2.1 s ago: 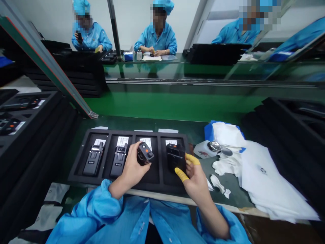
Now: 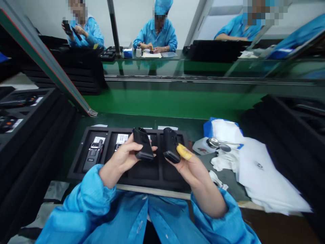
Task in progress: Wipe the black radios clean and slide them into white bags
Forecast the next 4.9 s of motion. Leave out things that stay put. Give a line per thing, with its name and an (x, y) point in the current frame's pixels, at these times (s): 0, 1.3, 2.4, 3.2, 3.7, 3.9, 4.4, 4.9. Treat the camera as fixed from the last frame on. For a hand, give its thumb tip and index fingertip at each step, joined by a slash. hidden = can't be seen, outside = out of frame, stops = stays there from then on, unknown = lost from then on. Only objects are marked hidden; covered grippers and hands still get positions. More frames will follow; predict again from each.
black radio with belt clip: (93, 156) (93, 156) (97, 148) (92, 154) (95, 153) (99, 155) (94, 151) (96, 149)
black radio with belt clip: (118, 148) (118, 148) (105, 152) (111, 157) (120, 152) (123, 157) (129, 150) (132, 148)
black radio with belt clip: (143, 144) (146, 136) stops
black radio with belt clip: (171, 144) (172, 137) stops
left hand: (144, 140)/(144, 135) (110, 153)/(110, 144) (98, 155)/(93, 139) (90, 156)/(85, 139) (103, 160)/(89, 136) (104, 158)/(86, 138) (91, 141)/(101, 141) (95, 164)/(96, 130)
right hand: (175, 145)/(176, 141) (138, 150)/(136, 140) (109, 164)/(115, 152) (107, 166)/(117, 145) (119, 162)/(128, 148) (125, 160)/(129, 152) (136, 149)/(131, 143) (139, 149)/(132, 145)

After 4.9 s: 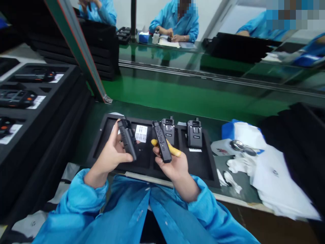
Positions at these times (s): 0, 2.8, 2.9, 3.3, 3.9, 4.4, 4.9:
black radio with belt clip: (127, 139) hidden (115, 122) (135, 141) (137, 152) (138, 154) (140, 153)
black radio with belt clip: (162, 142) (144, 128) stops
small white wiping cloth: (231, 180) (254, 145) (245, 143) (210, 127) (136, 144) (138, 148) (140, 148)
right hand: (165, 143)/(157, 138) (256, 154)/(244, 146) (245, 150)/(236, 147) (216, 137)/(208, 136) (152, 149)/(134, 148) (153, 148)/(136, 150) (155, 147)/(143, 152)

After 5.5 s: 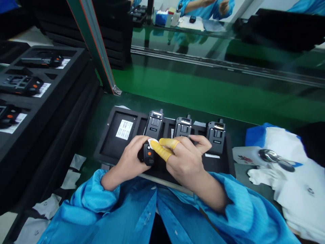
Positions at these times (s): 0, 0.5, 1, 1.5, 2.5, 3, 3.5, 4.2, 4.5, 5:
black radio with belt clip: (148, 154) (148, 157) (148, 154) (149, 154) (127, 117) stops
black radio with belt clip: (154, 125) (154, 125) (154, 125) (154, 125) (157, 122) (156, 146) (157, 152) stops
small white wiping cloth: (152, 142) (149, 147) (162, 146) (157, 152) (182, 152) (176, 140) (159, 146) (164, 145) (157, 143) (166, 148)
left hand: (147, 157)/(154, 142) (149, 159)/(154, 143) (148, 158)/(154, 142) (148, 159)/(154, 143) (163, 129)/(156, 105) (152, 155)/(162, 135) (153, 159)/(165, 142) stops
right hand: (168, 147)/(158, 152) (166, 153)/(154, 155) (178, 154)/(165, 155) (174, 158)/(160, 158) (190, 161)/(182, 161) (186, 147)/(174, 140) (178, 153)/(163, 152) (183, 152)/(164, 148) (177, 151)/(160, 148) (182, 152)/(163, 147)

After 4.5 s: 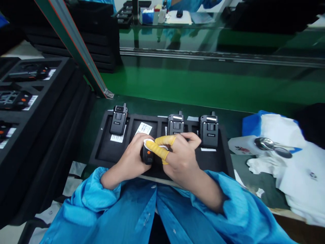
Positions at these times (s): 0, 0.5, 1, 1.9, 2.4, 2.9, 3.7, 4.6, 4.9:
black radio with belt clip: (147, 152) (148, 151) (149, 154) (142, 128) (143, 123) stops
black radio with belt clip: (176, 126) (176, 126) (176, 126) (176, 126) (176, 126) (186, 135) (186, 158) (186, 161) (187, 161)
small white wiping cloth: (148, 143) (158, 147) (150, 151) (183, 145) (208, 153) (217, 146) (190, 148) (191, 157) (206, 157)
left hand: (146, 158)/(154, 143) (145, 159)/(154, 143) (146, 161)/(157, 144) (152, 136)/(143, 113) (178, 125)/(169, 103) (185, 148)/(185, 118) (181, 163)/(196, 151) (182, 167)/(197, 153) (182, 167)/(198, 153)
right hand: (168, 149)/(151, 148) (174, 150)/(154, 147) (170, 154)/(148, 155) (199, 154)/(184, 152) (220, 163)/(207, 159) (225, 155)/(216, 148) (213, 161)/(197, 160) (214, 165)/(193, 163) (226, 166)/(207, 160)

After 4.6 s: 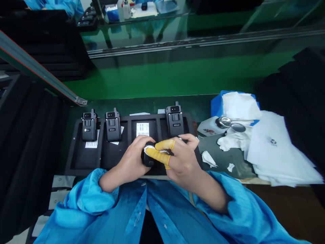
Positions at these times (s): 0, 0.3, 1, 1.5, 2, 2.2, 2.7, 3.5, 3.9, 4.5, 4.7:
black radio with belt clip: (148, 155) (148, 154) (144, 127) stops
black radio with belt clip: (175, 121) (175, 121) (175, 121) (175, 120) (178, 143) (178, 145) (179, 145) (178, 147) (178, 145) (175, 145) (176, 140)
small white wiping cloth: (148, 150) (164, 146) (206, 139) (214, 140) (185, 134) (182, 138) (182, 136) (182, 140) (191, 135) (200, 133) (222, 134)
left hand: (146, 160)/(155, 145) (146, 160)/(155, 145) (150, 120)/(139, 106) (183, 124)/(168, 98) (177, 151)/(188, 131) (178, 151)/(188, 132) (177, 151)/(191, 136) (177, 153)/(190, 136) (175, 152)/(189, 135) (174, 152)/(186, 134) (179, 147)/(182, 123)
right hand: (167, 153)/(150, 155) (182, 152)/(164, 150) (222, 144)/(208, 138) (226, 145)/(215, 139) (204, 140)/(186, 134) (203, 146)/(186, 146) (206, 144)/(187, 145) (205, 148)/(189, 150) (212, 144)/(193, 144) (221, 145)/(205, 145) (240, 145)/(225, 140)

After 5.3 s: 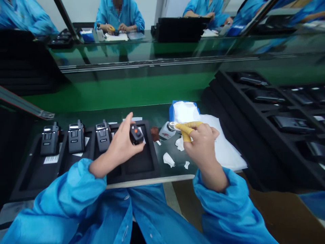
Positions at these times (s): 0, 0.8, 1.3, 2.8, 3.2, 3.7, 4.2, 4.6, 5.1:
black radio with belt clip: (136, 134) (137, 146) (142, 146) (133, 133) stops
small white wiping cloth: (176, 125) (174, 125) (140, 139) (132, 125) (131, 124) (130, 121) (146, 118) (131, 125) (140, 133)
left hand: (141, 140)/(133, 113) (137, 154)/(139, 128) (139, 154)/(141, 126) (134, 160)/(135, 146) (134, 159)/(135, 146) (133, 160)/(135, 145) (134, 161)/(136, 147) (133, 160)/(135, 147) (134, 161)/(136, 149)
right hand: (185, 133)/(177, 130) (184, 133)/(178, 134) (158, 142)/(139, 139) (140, 124)/(135, 128) (136, 124)/(134, 127) (135, 122)/(134, 127) (152, 121)/(147, 126) (137, 125)/(134, 129) (147, 135)/(141, 136)

